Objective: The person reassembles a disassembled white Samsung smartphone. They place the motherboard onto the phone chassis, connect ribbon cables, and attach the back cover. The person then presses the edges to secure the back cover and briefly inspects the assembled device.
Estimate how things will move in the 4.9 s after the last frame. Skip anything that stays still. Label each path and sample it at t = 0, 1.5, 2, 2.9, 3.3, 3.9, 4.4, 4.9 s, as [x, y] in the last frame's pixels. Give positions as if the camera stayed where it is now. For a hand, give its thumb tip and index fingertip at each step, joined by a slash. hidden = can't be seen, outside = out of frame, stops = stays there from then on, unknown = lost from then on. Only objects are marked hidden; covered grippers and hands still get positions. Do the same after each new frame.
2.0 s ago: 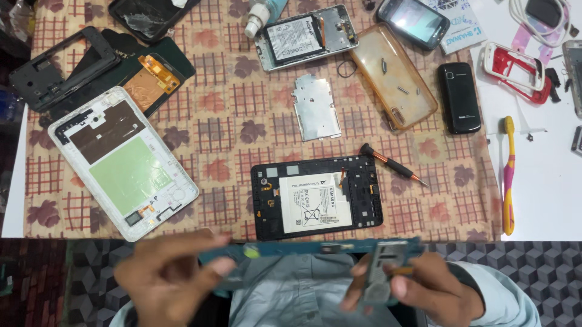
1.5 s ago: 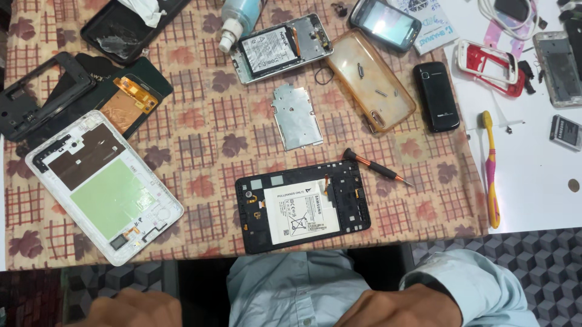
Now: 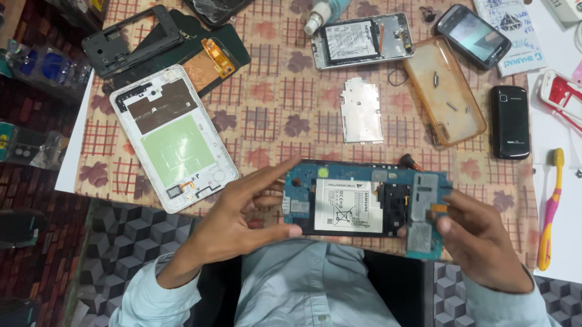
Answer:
blue motherboard: [362, 173] [361, 173] [360, 174] [352, 171] [343, 172] stops
left hand: [296, 231]/[295, 159] [306, 229]/[308, 164] [306, 226]/[307, 165] [295, 220]/[302, 158] [295, 226]/[309, 158] [294, 220]/[309, 159] [292, 223]/[313, 159] [289, 218]/[324, 153]
right hand: [444, 219]/[423, 203] [415, 222]/[421, 187] [404, 247]/[406, 194] [346, 239]/[328, 223] [346, 215]/[330, 206] [336, 212]/[319, 204] [318, 212]/[310, 197] [316, 205]/[313, 190]

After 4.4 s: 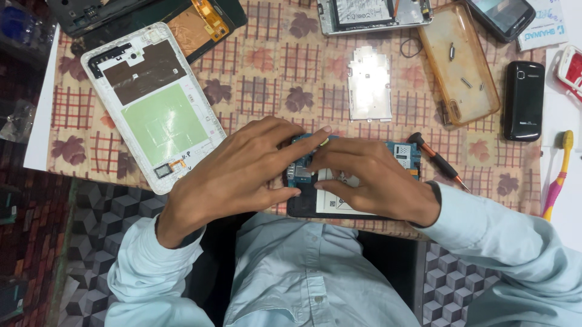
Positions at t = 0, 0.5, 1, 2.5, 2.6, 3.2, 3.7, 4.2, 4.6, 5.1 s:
blue motherboard: [351, 144] [355, 145] [356, 143] [357, 149] [356, 150] [357, 150] [364, 148] stops
left hand: [295, 197]/[321, 129] [292, 192]/[334, 122] [290, 182]/[335, 119] [302, 201]/[311, 145] [302, 202]/[309, 148] [305, 193]/[306, 143] [310, 193]/[315, 150] [322, 197]/[319, 151] [347, 219]/[326, 155] [329, 212]/[311, 172]
right hand: [323, 186]/[314, 170] [320, 179]/[318, 163] [318, 176]/[317, 162] [399, 197]/[397, 162] [396, 199]/[396, 165] [397, 219]/[395, 167] [406, 230]/[412, 184] [400, 234]/[420, 200] [405, 230]/[418, 200] [401, 237]/[412, 201]

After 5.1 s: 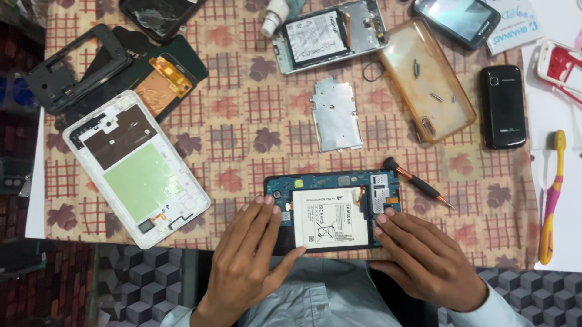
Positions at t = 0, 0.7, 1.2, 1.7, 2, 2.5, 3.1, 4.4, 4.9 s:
blue motherboard: [327, 181] [314, 186] stops
left hand: [298, 250]/[273, 213] [308, 255]/[278, 194] [307, 248]/[302, 202] [306, 247]/[305, 205] [308, 247]/[305, 204] [311, 249]/[306, 204] [310, 248]/[307, 204] stops
right hand: [373, 266]/[378, 229] [343, 250]/[344, 185] [349, 229]/[348, 187] [349, 220]/[344, 187] [352, 219]/[351, 185] [350, 219]/[347, 191] [350, 216]/[350, 186] [346, 203]/[343, 182] [340, 208]/[342, 184]

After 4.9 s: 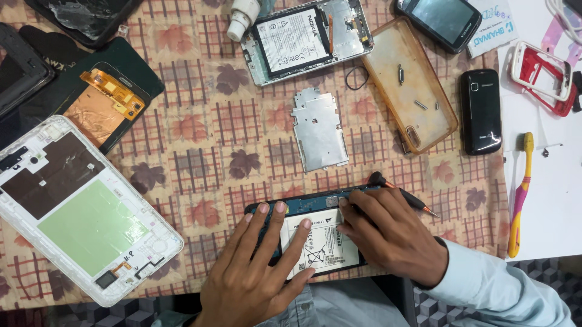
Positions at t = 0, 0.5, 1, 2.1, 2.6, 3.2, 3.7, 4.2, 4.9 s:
left hand: [313, 270]/[306, 223] [313, 271]/[306, 224] [309, 275]/[299, 223] [263, 270]/[260, 233] [265, 269]/[259, 235] [262, 266]/[258, 233] [264, 264]/[260, 234] [263, 265]/[256, 233] [262, 270]/[256, 229]
right hand: [342, 226]/[345, 203] [357, 210]/[355, 200] [363, 220]/[350, 208] [295, 256]/[277, 239] [294, 252]/[277, 243] [297, 251]/[275, 239] [289, 248]/[274, 240] [285, 256]/[284, 248] [282, 265]/[281, 247]

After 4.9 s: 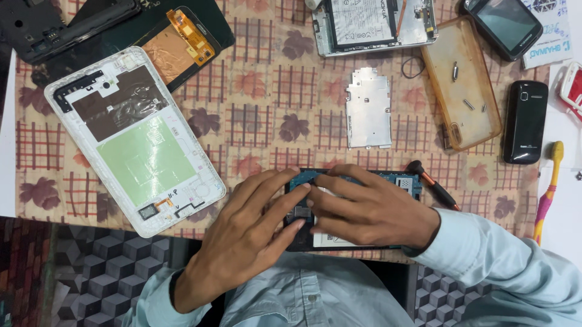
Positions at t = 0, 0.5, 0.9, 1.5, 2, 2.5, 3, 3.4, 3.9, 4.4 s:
left hand: [296, 227]/[301, 185] [299, 232]/[305, 183] [320, 249]/[329, 194] [338, 253]/[336, 192] [361, 242]/[359, 196] [388, 248]/[390, 203] [394, 241]/[391, 197] [398, 243]/[402, 200] [400, 244]/[402, 204] [404, 253]/[408, 202]
right hand: [316, 226]/[319, 209] [358, 240]/[353, 208] [409, 261]/[421, 216] [394, 258]/[411, 208] [395, 255]/[406, 204] [395, 254]/[405, 202] unknown

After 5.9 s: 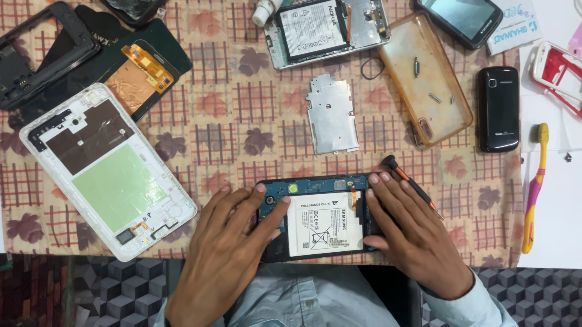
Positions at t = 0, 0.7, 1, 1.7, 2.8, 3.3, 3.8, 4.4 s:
left hand: [270, 236]/[281, 198] [307, 251]/[295, 198] [318, 252]/[309, 204] [317, 251]/[309, 203] [312, 265]/[311, 212] [307, 261]/[302, 206] [283, 251]/[275, 197] [283, 251]/[276, 198]
right hand: [361, 242]/[369, 189] [363, 238]/[368, 191] [363, 239]/[367, 190] [443, 202]/[456, 184] [335, 260]/[335, 192] [358, 232]/[370, 194] [356, 228]/[358, 192] [351, 220]/[359, 188]

